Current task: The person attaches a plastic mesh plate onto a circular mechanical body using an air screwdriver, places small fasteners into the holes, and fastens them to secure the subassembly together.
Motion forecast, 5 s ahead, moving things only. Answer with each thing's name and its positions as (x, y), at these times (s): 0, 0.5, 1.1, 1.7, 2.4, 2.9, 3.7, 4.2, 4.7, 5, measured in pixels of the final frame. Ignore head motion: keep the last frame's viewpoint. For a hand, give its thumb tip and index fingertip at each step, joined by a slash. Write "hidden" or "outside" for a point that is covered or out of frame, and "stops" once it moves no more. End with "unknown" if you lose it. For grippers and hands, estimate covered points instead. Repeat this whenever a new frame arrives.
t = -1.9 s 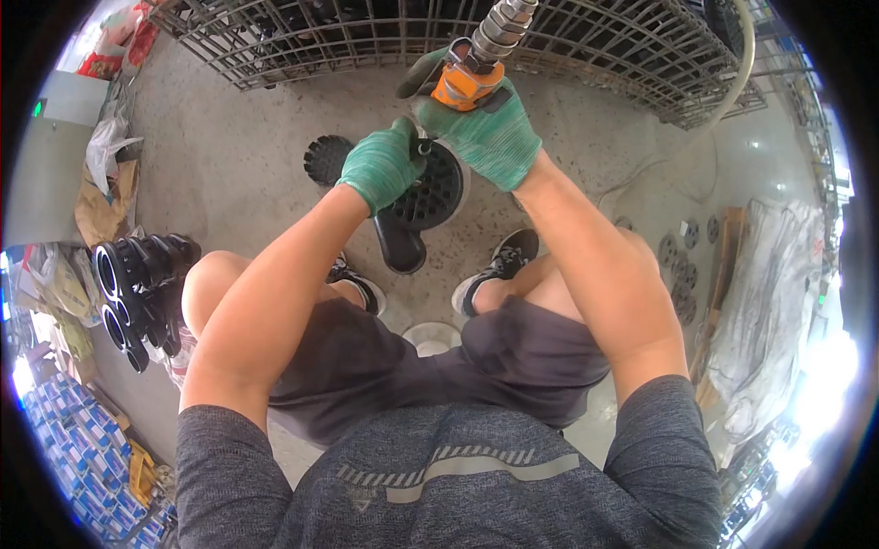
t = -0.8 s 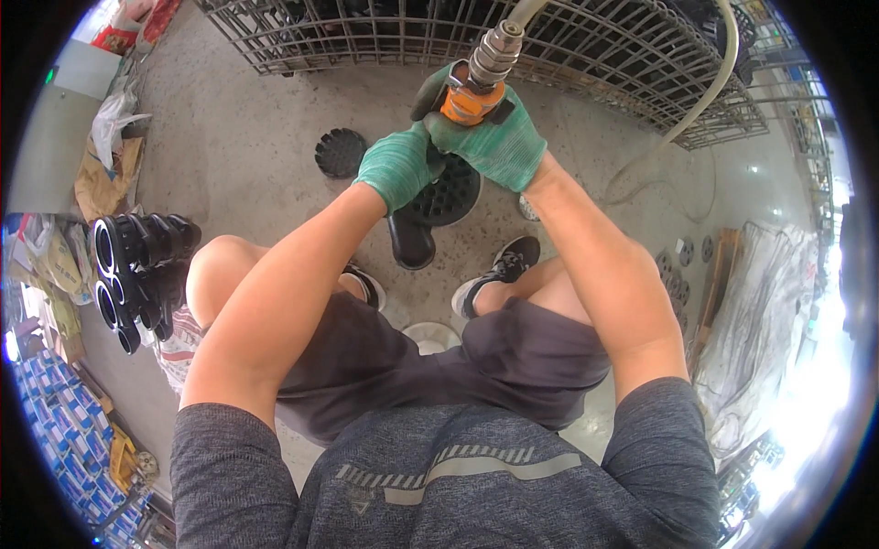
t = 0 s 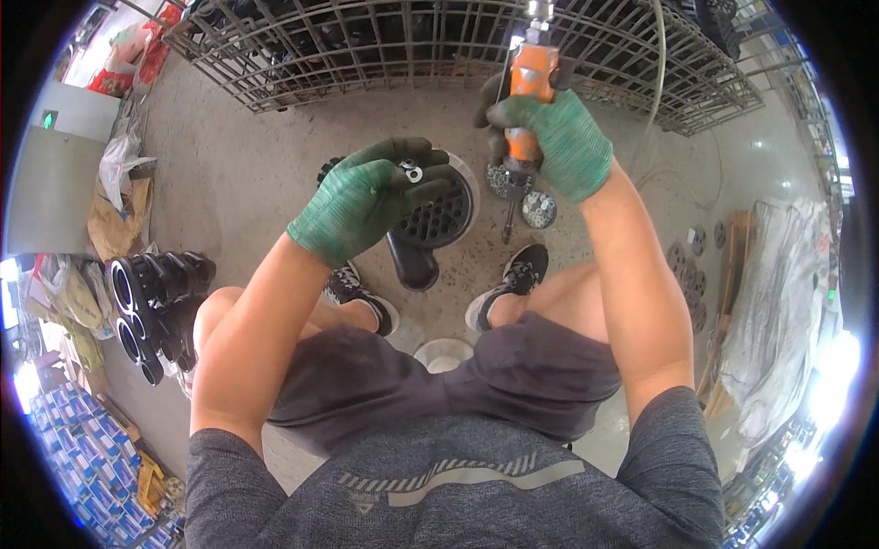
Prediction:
orange air screwdriver: (529, 99) (512, 111) (482, 122) (467, 129) (453, 140) (447, 148) (467, 130) (487, 132) (550, 104) (584, 98)
silver bolt with washer: (413, 173) hidden hidden (430, 152) (422, 156) (423, 152) (424, 145) (439, 153) (436, 166) (435, 173)
left hand: (402, 171)/(430, 145) (409, 149)/(434, 146) (413, 137)/(430, 152) (420, 141)/(431, 156) (412, 142)/(426, 150) (415, 140)/(422, 137) (415, 148)/(431, 148) (430, 162)/(434, 142) (433, 176)/(434, 182) (429, 180)/(432, 191)
right hand: (498, 112)/(488, 101) (477, 126)/(475, 116) (444, 159)/(449, 141) (437, 168)/(446, 148) (424, 177)/(422, 132) (417, 172)/(429, 137) (431, 158)/(447, 138) (451, 151)/(452, 145) (517, 99)/(514, 93) (584, 61)/(578, 61)

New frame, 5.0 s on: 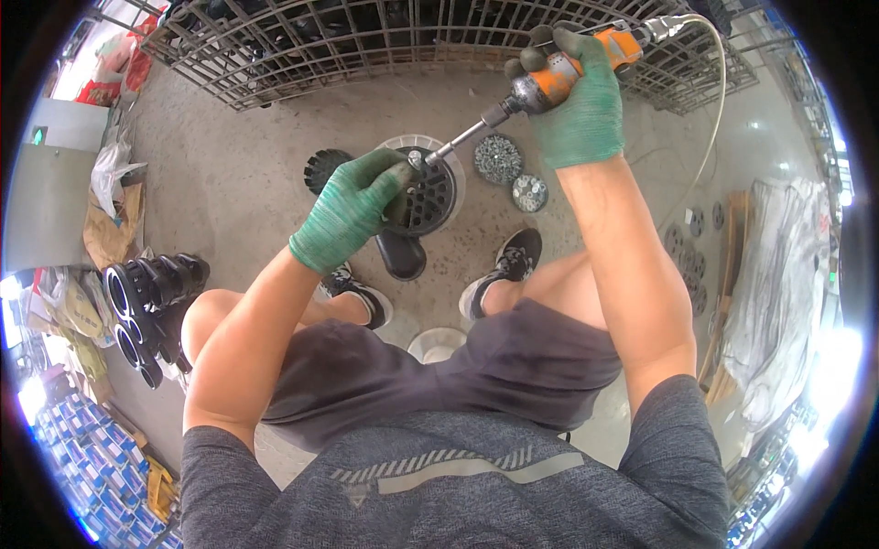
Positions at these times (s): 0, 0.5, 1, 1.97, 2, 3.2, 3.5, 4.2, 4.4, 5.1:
orange air screwdriver: (566, 74) (559, 73) (543, 74) (599, 70) (602, 69) (587, 75) (590, 75) (566, 81) (560, 79) (519, 98)
silver bolt with washer: (415, 159) (420, 166) (427, 184) hidden hidden (426, 175) (431, 177) (433, 183) (431, 186) (434, 205)
left hand: (409, 167)/(414, 178) (414, 171)/(418, 182) (434, 195)/(440, 187) (404, 180)/(422, 169) (405, 179)/(423, 166) (418, 170)/(433, 160) (424, 175)/(435, 163) (430, 186)/(434, 166) (428, 191)/(434, 167) (422, 211)/(424, 197)
right hand: (564, 36)/(558, 36) (555, 36)/(549, 37) (538, 38)/(529, 39) (606, 31)/(603, 35) (609, 32)/(606, 37) (587, 39)/(573, 40) (593, 38)/(581, 40) (567, 42)/(557, 44) (561, 43)/(549, 44) (487, 88)/(487, 84)

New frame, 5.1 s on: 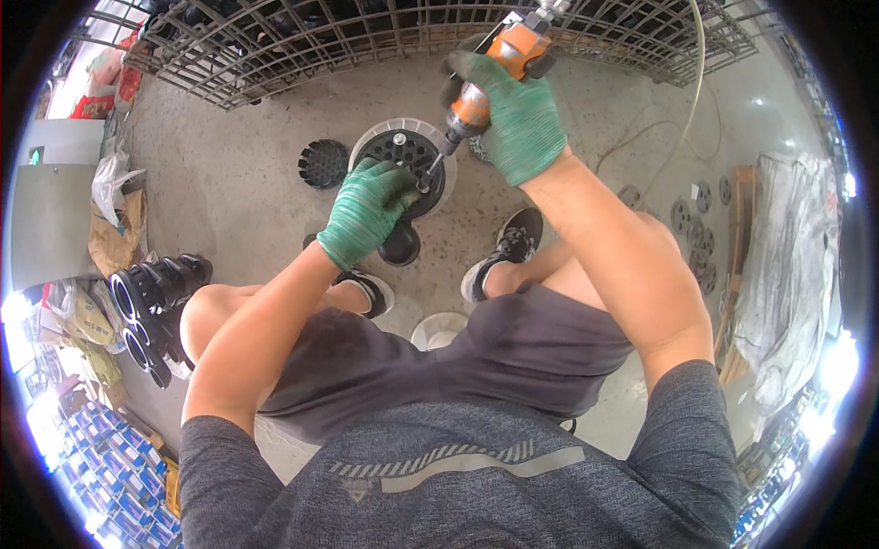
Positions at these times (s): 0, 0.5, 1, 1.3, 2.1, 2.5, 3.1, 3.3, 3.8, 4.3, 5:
orange air screwdriver: (497, 71) (480, 92) (431, 156) (437, 162) (600, 51) (656, 89) (661, 75) (660, 71) (666, 77) (665, 79) (625, 45)
left hand: (412, 195)/(414, 181) (415, 193)/(416, 180) (428, 193)/(430, 152) (434, 191)/(423, 134) (415, 184)/(420, 163) (490, 128)/(498, 122) (483, 154)/(481, 152) (474, 152)/(472, 153) (491, 147)/(487, 143) (486, 159)/(481, 152) (525, 72)/(523, 72)
right hand: (461, 63)/(463, 59) (437, 103)/(447, 86) (389, 193)/(383, 156) (398, 197)/(392, 166) (577, 22)/(573, 15) (668, 49)/(657, 48) (675, 55)/(665, 57) (677, 51)/(667, 55) (686, 59)/(677, 64) (678, 54)/(670, 61) (602, 47)/(604, 49)

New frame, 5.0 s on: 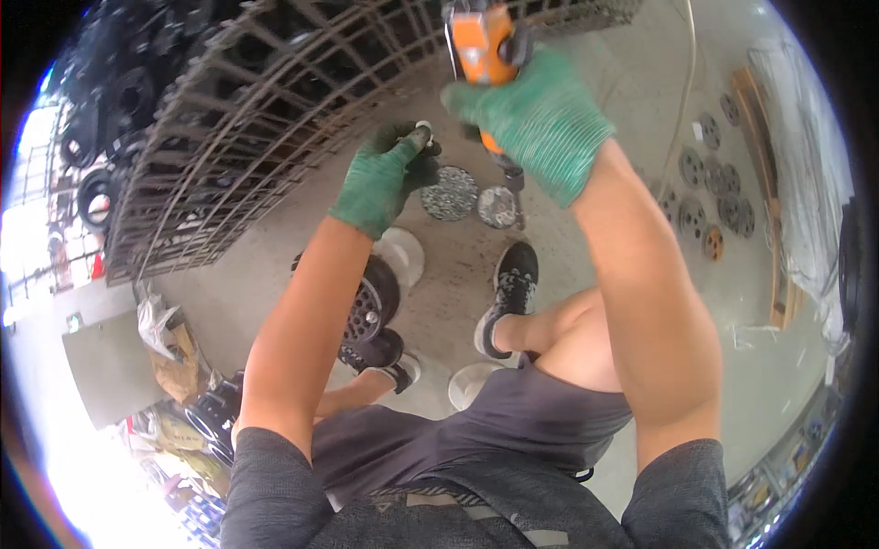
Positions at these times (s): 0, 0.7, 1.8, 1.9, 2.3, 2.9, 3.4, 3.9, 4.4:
orange air screwdriver: (486, 62) (315, 223) (283, 281) (277, 259) (263, 236) (262, 247) (272, 282) (281, 310) (280, 338)
silver bolt with washer: (424, 130) (296, 258) (300, 324) (301, 329) (302, 349) (305, 329) (338, 301) (345, 303) hidden
left hand: (422, 135)/(426, 129) (279, 273)/(285, 254) (296, 338)/(304, 319) (298, 342)/(310, 324) (296, 361)/(306, 344) (308, 342)/(307, 326) (338, 311)/(330, 303) (347, 310)/(334, 298) (369, 306)/(338, 279)
right hand: (451, 95)/(465, 84) (305, 277)/(287, 226) (261, 321)/(263, 284) (229, 267)/(230, 235) (212, 224)/(215, 210) (213, 241)/(216, 225) (261, 313)/(254, 295) (270, 340)/(259, 319) (286, 369)/(265, 349)

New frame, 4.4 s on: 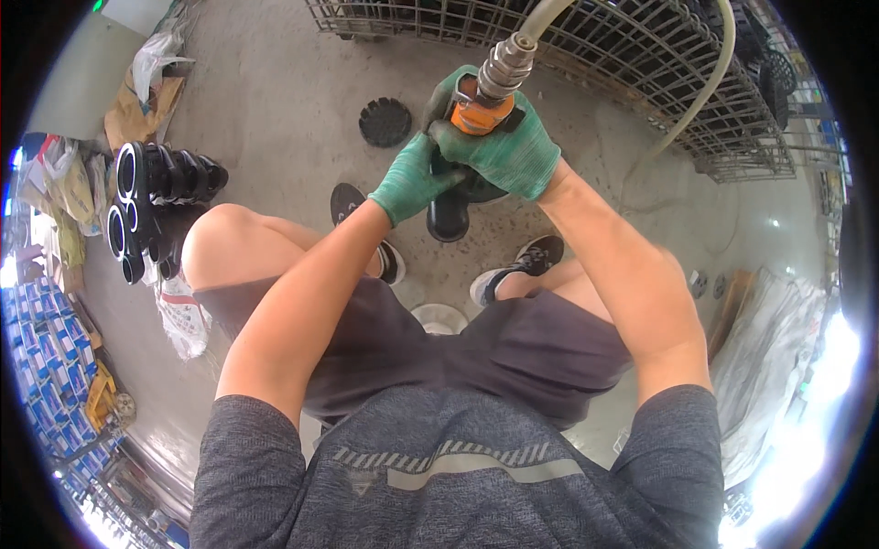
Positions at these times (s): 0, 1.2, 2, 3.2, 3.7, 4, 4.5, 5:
orange air screwdriver: (481, 110) (471, 106) (468, 108) (536, 73) (543, 62) (560, 56) (539, 68) (536, 66)
left hand: (462, 176)/(455, 136) (462, 175)/(457, 137) (467, 173)/(459, 132) (455, 164)/(450, 143) stops
right hand: (432, 140)/(433, 104) (426, 141)/(425, 104) (423, 143)/(420, 107) (495, 82)/(494, 57) (494, 77)/(495, 51) (510, 66)/(511, 43) (493, 79)/(496, 55) (493, 80)/(492, 54)

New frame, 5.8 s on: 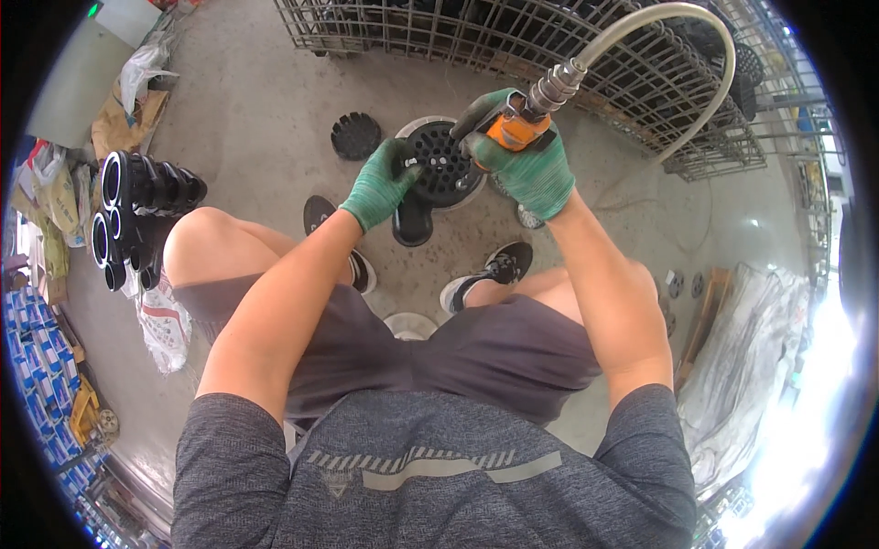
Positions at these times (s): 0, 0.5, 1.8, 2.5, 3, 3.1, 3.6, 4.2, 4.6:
orange air screwdriver: (515, 129) (497, 155) (504, 143) (471, 110) (437, 118) stops
left hand: (417, 171)/(413, 151) (419, 171)/(416, 149) (422, 172)/(416, 151) (430, 180)/(420, 143) (435, 181)/(427, 144) (437, 178)/(429, 144) (434, 177)/(426, 151) (426, 172)/(423, 152) (427, 172)/(423, 153)
right hand: (468, 143)/(471, 111) (459, 171)/(456, 143) (464, 162)/(462, 138) (423, 119)/(425, 94) (402, 132)/(401, 110) (390, 147)/(391, 116) (388, 143)/(389, 113) stops

